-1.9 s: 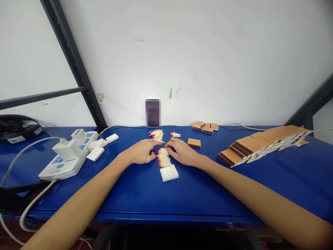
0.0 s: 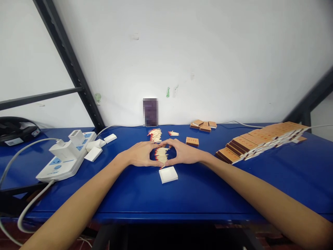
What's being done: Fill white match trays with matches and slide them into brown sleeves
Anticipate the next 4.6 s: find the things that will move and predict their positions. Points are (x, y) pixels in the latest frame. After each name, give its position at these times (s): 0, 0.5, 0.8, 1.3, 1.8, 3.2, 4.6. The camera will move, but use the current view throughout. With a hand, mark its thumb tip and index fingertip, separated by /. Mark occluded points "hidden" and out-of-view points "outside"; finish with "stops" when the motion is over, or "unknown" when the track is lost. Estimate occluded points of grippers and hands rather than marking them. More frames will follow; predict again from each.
left hand: (163, 166)/(164, 145) (164, 166)/(162, 152) (163, 166)/(158, 156) (162, 162)/(156, 158) (162, 159)/(156, 157) (160, 158)/(156, 157) (159, 157)/(154, 158)
right hand: (166, 166)/(159, 146) (164, 166)/(159, 150) (162, 163)/(159, 150) (163, 160)/(158, 153) (164, 159)/(159, 153) stops

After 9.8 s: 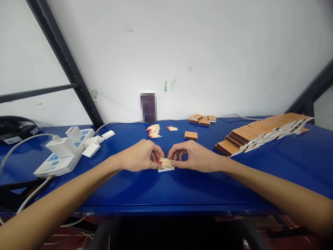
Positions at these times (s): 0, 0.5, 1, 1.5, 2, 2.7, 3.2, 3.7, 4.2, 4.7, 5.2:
single red-tipped match: hidden hidden hidden hidden hidden hidden (163, 150) (167, 151) (170, 153) (171, 146) (171, 144)
left hand: (161, 168)/(165, 164) (164, 163)/(166, 160) (165, 161)/(166, 158) (163, 172)/(168, 169) (164, 165)/(164, 165) (156, 154)/(156, 155) (157, 148)/(158, 151) (160, 151)/(160, 153) (155, 153)/(155, 153) (157, 158)/(159, 155) (162, 167)/(155, 155)
right hand: (172, 165)/(169, 161) (173, 164)/(168, 161) (174, 161)/(164, 156) (171, 162)/(169, 162) (169, 161)/(166, 162) (171, 163)/(157, 154) (168, 155)/(164, 148) (173, 155)/(172, 159) (174, 152)/(175, 155) (177, 149)/(176, 151) (175, 144)/(176, 147)

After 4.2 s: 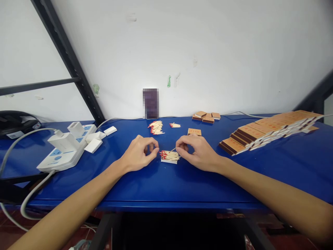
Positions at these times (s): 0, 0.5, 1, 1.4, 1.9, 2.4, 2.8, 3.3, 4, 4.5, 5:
single red-tipped match: (173, 149) (174, 143) (173, 141) (169, 151) hidden hidden hidden hidden hidden hidden hidden
left hand: (158, 150)/(158, 150) (160, 154)/(162, 151) (164, 164)/(157, 151) (166, 164)/(155, 157) (164, 156)/(159, 161) (164, 153)/(159, 158) (164, 161)/(162, 152) (171, 168)/(168, 157) (164, 162)/(169, 156) stops
right hand: (177, 149)/(179, 152) (180, 146)/(180, 148) (178, 141)/(179, 144) (173, 155)/(172, 153) (173, 163)/(167, 156) (174, 163)/(163, 160) (174, 162)/(160, 152) (170, 148)/(163, 135) (174, 156)/(166, 149) (172, 156)/(167, 156) (174, 156)/(171, 157)

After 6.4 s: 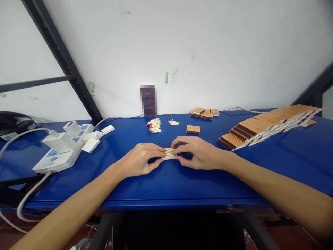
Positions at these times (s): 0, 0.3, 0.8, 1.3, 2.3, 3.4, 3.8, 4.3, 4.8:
bunch of red-tipped matches: (170, 153) (169, 153) (169, 153) (169, 153) (168, 153) (168, 152) (168, 152) (164, 149) (165, 150)
white match tray: (170, 156) (169, 156) (169, 155) (169, 155) (168, 155) (168, 154) (168, 153) (164, 151) (165, 152)
brown matchbox sleeve: (193, 129) (193, 129) (193, 129) (193, 129) (193, 129) (193, 129) (190, 131) (177, 147) (176, 148)
left hand: (162, 160)/(170, 157) (162, 160)/(169, 158) (162, 160)/(172, 156) (162, 160)/(172, 157) (162, 159)/(170, 151) (162, 159)/(167, 154) (163, 158)/(166, 146) (161, 155)/(165, 146) (160, 156)/(168, 149)
right hand: (179, 158)/(172, 159) (179, 151)/(170, 149) (178, 150)/(171, 151) (174, 152)/(174, 154) (172, 148)/(170, 152) (175, 142)/(174, 144) (190, 136)/(185, 128) (177, 153)/(173, 143) (177, 154)/(174, 145)

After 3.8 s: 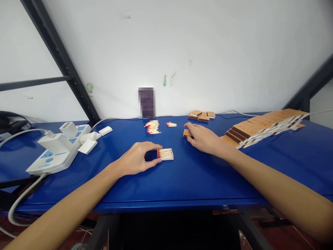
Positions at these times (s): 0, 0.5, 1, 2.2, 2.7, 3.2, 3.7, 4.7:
brown matchbox sleeve: (187, 133) (175, 149) (174, 149) (170, 149) (173, 146) (168, 150) (167, 152) (230, 136)
left hand: (161, 160)/(164, 148) (159, 157)/(162, 148) (158, 157)/(166, 151) (152, 155)/(164, 148) (153, 154)/(162, 146) (158, 156)/(165, 146) (164, 160)/(161, 149) (160, 152)/(157, 157)
right hand: (188, 138)/(183, 130) (175, 154)/(171, 144) (174, 156)/(172, 147) (170, 153)/(168, 148) (173, 151)/(171, 146) (167, 154)/(165, 149) (168, 158)/(164, 151) (225, 141)/(227, 138)

